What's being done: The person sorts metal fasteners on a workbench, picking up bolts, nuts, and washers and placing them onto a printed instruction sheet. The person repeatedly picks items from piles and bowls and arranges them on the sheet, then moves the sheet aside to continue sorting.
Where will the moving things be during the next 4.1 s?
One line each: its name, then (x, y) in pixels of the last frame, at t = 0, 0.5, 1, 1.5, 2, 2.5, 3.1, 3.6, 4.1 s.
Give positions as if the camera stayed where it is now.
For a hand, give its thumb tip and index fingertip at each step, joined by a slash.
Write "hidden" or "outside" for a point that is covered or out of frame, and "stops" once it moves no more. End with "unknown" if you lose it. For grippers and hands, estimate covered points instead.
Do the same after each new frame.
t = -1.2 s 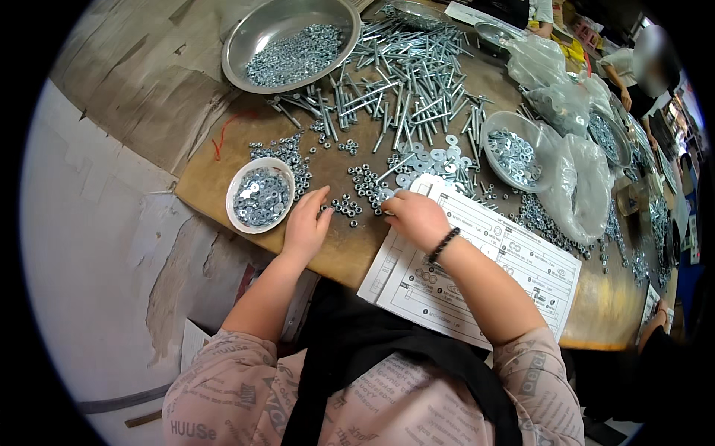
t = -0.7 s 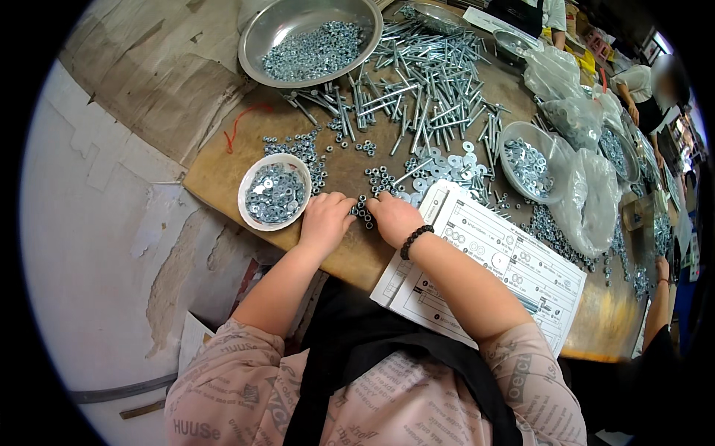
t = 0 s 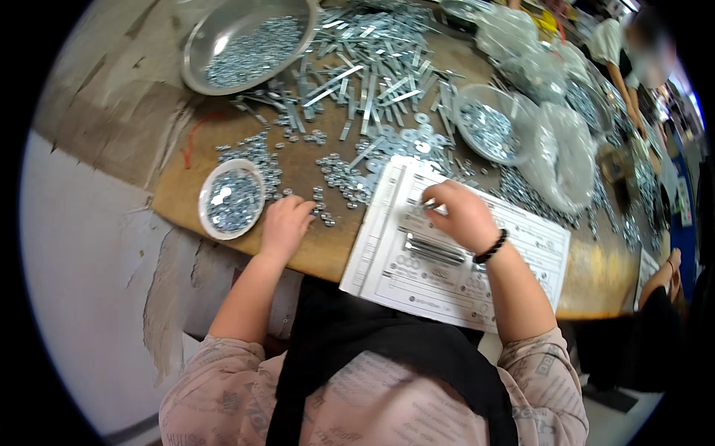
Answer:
small bunch of steel hex nuts: (430, 204) (494, 244) stops
small bunch of steel hex nuts: (321, 206) (330, 203) (418, 213) stops
left hand: (311, 219)/(312, 207) (331, 211)/(331, 199) (410, 219)/(417, 208) (408, 216)/(413, 206) (313, 186)/(311, 174) (246, 198)/(251, 191) (382, 195)/(385, 191) (434, 212)/(440, 210) (420, 225)/(432, 222)
right hand: (430, 212)/(427, 203) (495, 251)/(494, 243) (501, 258)/(505, 245) (492, 263)/(496, 252) (456, 298)/(457, 290) (454, 298)/(457, 290) (473, 279)/(475, 269) (471, 243)/(469, 238) (459, 238)/(447, 226)

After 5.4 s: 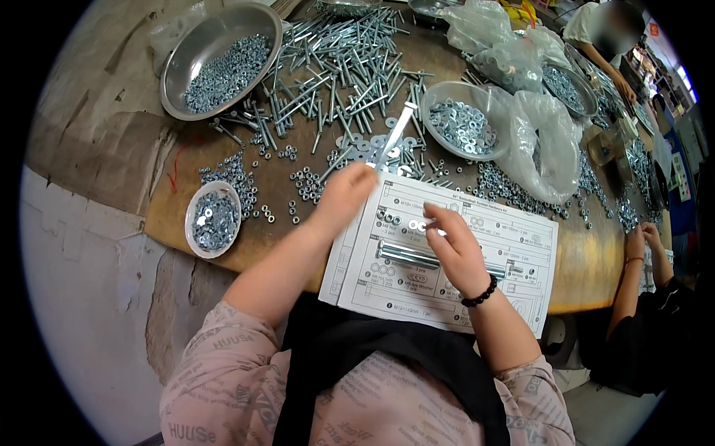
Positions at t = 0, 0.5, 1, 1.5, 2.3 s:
long steel bolt: (393, 138) (406, 285) (410, 297) stops
left hand: (373, 182)/(374, 185) (359, 247)/(364, 236) (360, 298)/(368, 283) (358, 297)/(366, 282) (351, 261)/(356, 257)
right hand: (428, 234)/(426, 210) (423, 296)/(420, 283) (464, 300)/(462, 294) (458, 309)/(457, 303) (530, 155)/(527, 151)

